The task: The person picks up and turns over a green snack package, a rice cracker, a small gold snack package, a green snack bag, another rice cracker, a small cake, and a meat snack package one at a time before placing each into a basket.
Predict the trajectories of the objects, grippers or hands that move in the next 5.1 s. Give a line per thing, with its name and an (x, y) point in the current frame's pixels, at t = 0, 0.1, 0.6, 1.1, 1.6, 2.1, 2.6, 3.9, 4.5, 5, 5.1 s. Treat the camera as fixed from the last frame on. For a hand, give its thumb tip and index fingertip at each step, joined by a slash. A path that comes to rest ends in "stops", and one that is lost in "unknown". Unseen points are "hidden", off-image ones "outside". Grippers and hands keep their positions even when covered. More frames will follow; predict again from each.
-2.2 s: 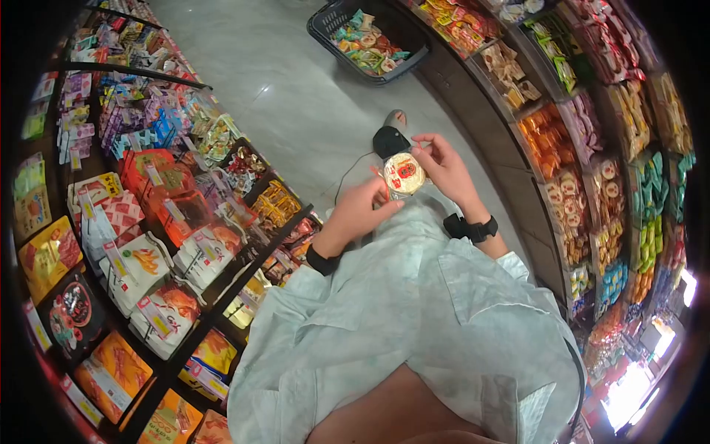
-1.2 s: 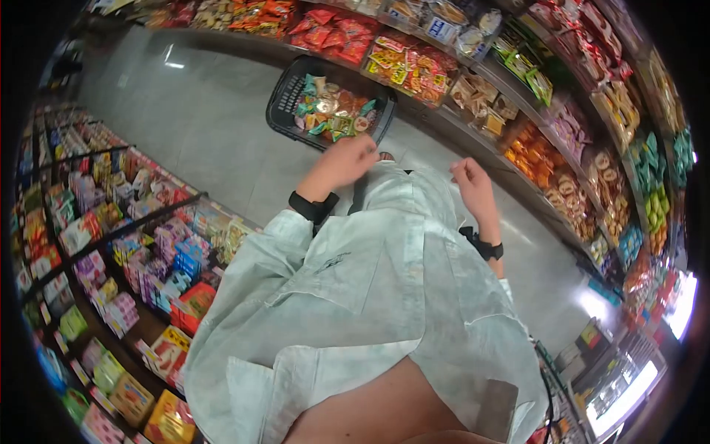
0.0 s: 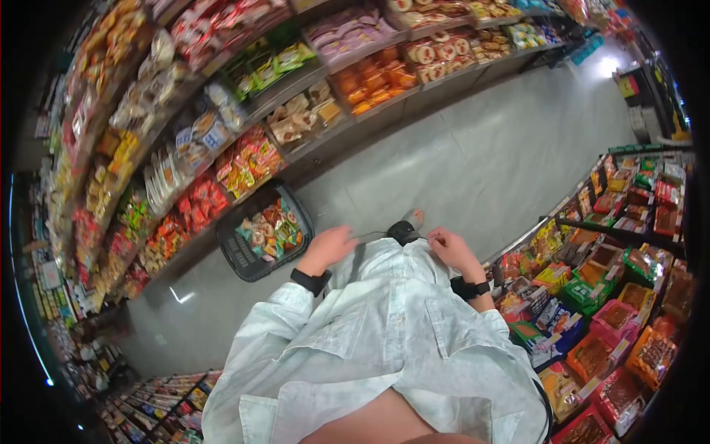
small cake in orange wrapper: hidden hidden hidden hidden (380, 93) (392, 66) (441, 48) (367, 209) (225, 230) hidden hidden
left hand: (355, 242)/(350, 234) (380, 225)/(375, 215) (435, 181)/(431, 175) (379, 90)/(371, 80) (371, 87)/(369, 82) (385, 66)/(383, 65) (441, 42)/(434, 41) (383, 213)/(369, 223) (220, 257)/(216, 265) (272, 198)/(271, 194) (271, 207)/(270, 203)
right hand: (430, 242)/(431, 238) (447, 237)/(448, 233) (475, 218)/(475, 214) (482, 153)/(484, 154) (477, 115)/(479, 118) (448, 62)/(445, 58) (451, 51)/(437, 44) (360, 202)/(350, 197) (239, 196)/(233, 195) (203, 223)/(193, 225) (176, 301)/(165, 305)

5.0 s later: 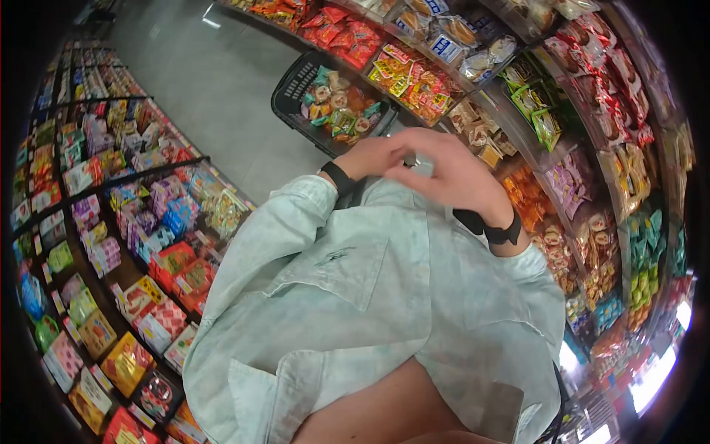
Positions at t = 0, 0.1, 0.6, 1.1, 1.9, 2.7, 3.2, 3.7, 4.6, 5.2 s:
small cake in orange wrapper: hidden hidden hidden hidden hidden (521, 209) (539, 218) (552, 292) (485, 328) (356, 309)
left hand: (405, 161)/(406, 152) (396, 166)/(398, 157) (368, 193)/(369, 188) (328, 178)/(325, 182) (461, 234)/(457, 233) (522, 215)/(520, 207) (542, 221)/(539, 215) (552, 298)/(550, 292) (470, 347)/(467, 340) (356, 324)/(348, 319)
right hand: (392, 177)/(381, 157) (294, 266)/(267, 244) (181, 355)/(169, 343) (386, 373)/(382, 370) (500, 346)/(500, 342) (555, 319)/(556, 315) (574, 302)/(574, 297) (559, 308)/(562, 297) (501, 318)/(496, 314) (343, 305)/(348, 296)

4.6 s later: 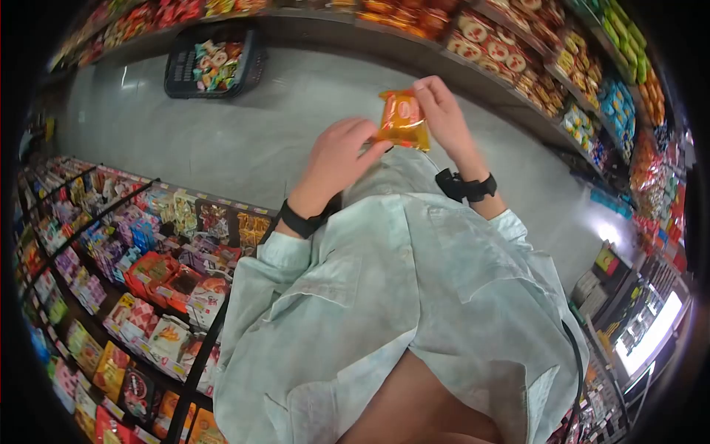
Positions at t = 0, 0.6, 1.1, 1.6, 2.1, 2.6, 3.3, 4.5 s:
small cake in orange wrapper: (404, 119) (221, 180) (146, 111) (141, 56) hidden hidden hidden hidden
left hand: (386, 148)/(371, 139) (230, 200)/(221, 198) (144, 124)/(140, 126) (123, 72)/(126, 75) (161, 128)/(164, 122) (185, 122)/(191, 113) (304, 201)/(311, 197) (494, 44)/(488, 39)
right hand: (411, 87)/(407, 92) (188, 171)/(201, 164) (122, 104)/(134, 103) (194, 40)/(202, 42) (174, 143)/(183, 137) (220, 171)/(230, 164) (311, 197)/(318, 187) (505, 31)/(509, 30)

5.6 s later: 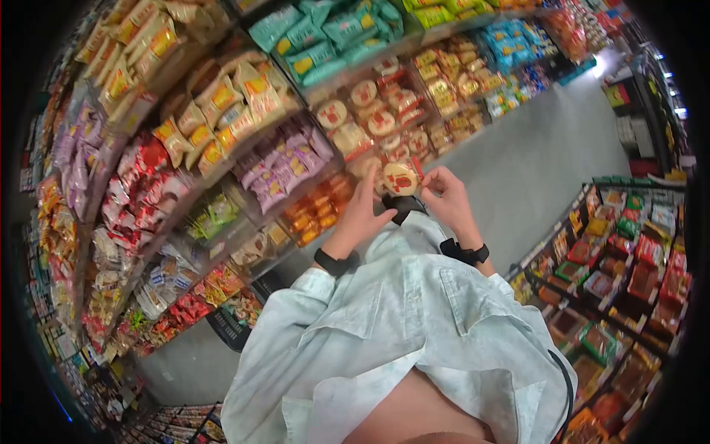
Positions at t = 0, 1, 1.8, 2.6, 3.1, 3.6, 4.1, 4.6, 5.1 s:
round rice cracker in red-printed wrapper: (399, 179) (385, 343) (255, 366) (230, 364) stops
left hand: (393, 212)/(375, 166) (382, 386)/(365, 377) (232, 390)/(236, 392) (265, 386)/(264, 384) (313, 354)/(308, 343) (374, 340)/(378, 336) (431, 262)/(427, 247) (427, 159)/(416, 154) (501, 125)/(491, 123)
right hand: (421, 188)/(425, 184) (380, 341)/(377, 339) (262, 390)/(269, 390) (271, 389)/(270, 382) (327, 361)/(325, 354) (376, 349)/(375, 340) (432, 263)/(437, 263) (480, 155)/(480, 155) (494, 77)/(500, 78)

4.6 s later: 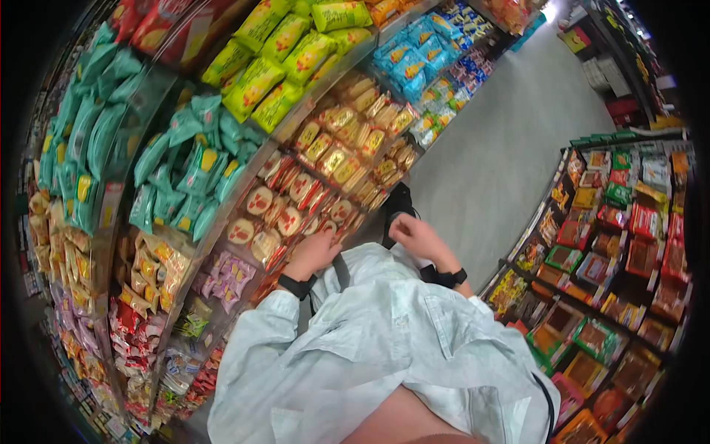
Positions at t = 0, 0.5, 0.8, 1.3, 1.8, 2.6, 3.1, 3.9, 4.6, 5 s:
small gold snack package: hidden (396, 123) (402, 124) (447, 266) (453, 318) (427, 393) (353, 440) (276, 435) hidden hidden
left hand: (341, 246)/(332, 241) (413, 189)/(402, 186) (395, 198)/(378, 189) (446, 276)/(445, 253) (448, 329)/(445, 313) (430, 401)/(419, 398) outside/(352, 443) (284, 440)/(280, 440) (280, 431)/(276, 426) (284, 429)/(280, 424)
right hand: (393, 234)/(394, 231) (402, 115)/(411, 111) (411, 124)/(416, 119) (459, 267)/(465, 263) (465, 319)/(470, 313) (431, 401)/(422, 393) (356, 442)/(343, 436) (270, 439)/(268, 432) (291, 424)/(290, 420) (309, 433)/(309, 427)

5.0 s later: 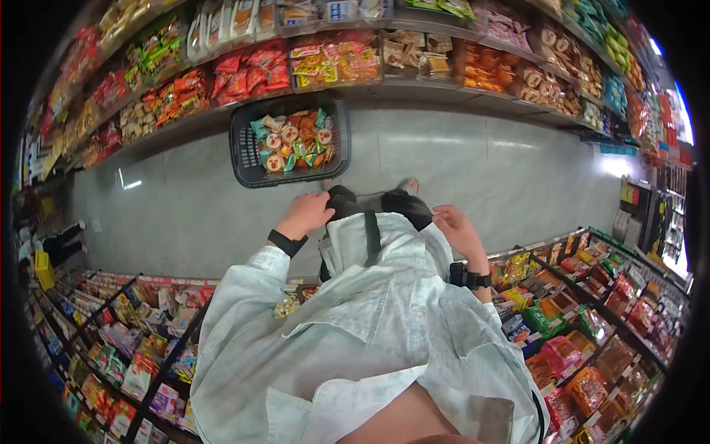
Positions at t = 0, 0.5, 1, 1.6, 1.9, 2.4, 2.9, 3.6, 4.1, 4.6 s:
round rice cracker in red-printed wrapper: (558, 64) (558, 64) (558, 64) (558, 64) (558, 64) (558, 64) (575, 67) (580, 97) (579, 122) (556, 168)
left hand: (332, 212)/(325, 201) (453, 224)/(452, 209) (503, 244)/(503, 234) (550, 151)/(547, 145) (534, 101)/(528, 93) (566, 86)/(557, 80) (578, 73)/(568, 55) (583, 93)/(582, 79) (581, 122)/(575, 110) (563, 180)/(557, 165)
right hand: (435, 219)/(435, 211) (468, 243)/(468, 245) (441, 275)/(435, 278) (510, 211)/(505, 215) (566, 147)/(563, 147) (574, 69)/(568, 61) (590, 71)/(585, 70) (594, 103)/(593, 99) (592, 124)/(591, 117) (569, 169)/(567, 161)

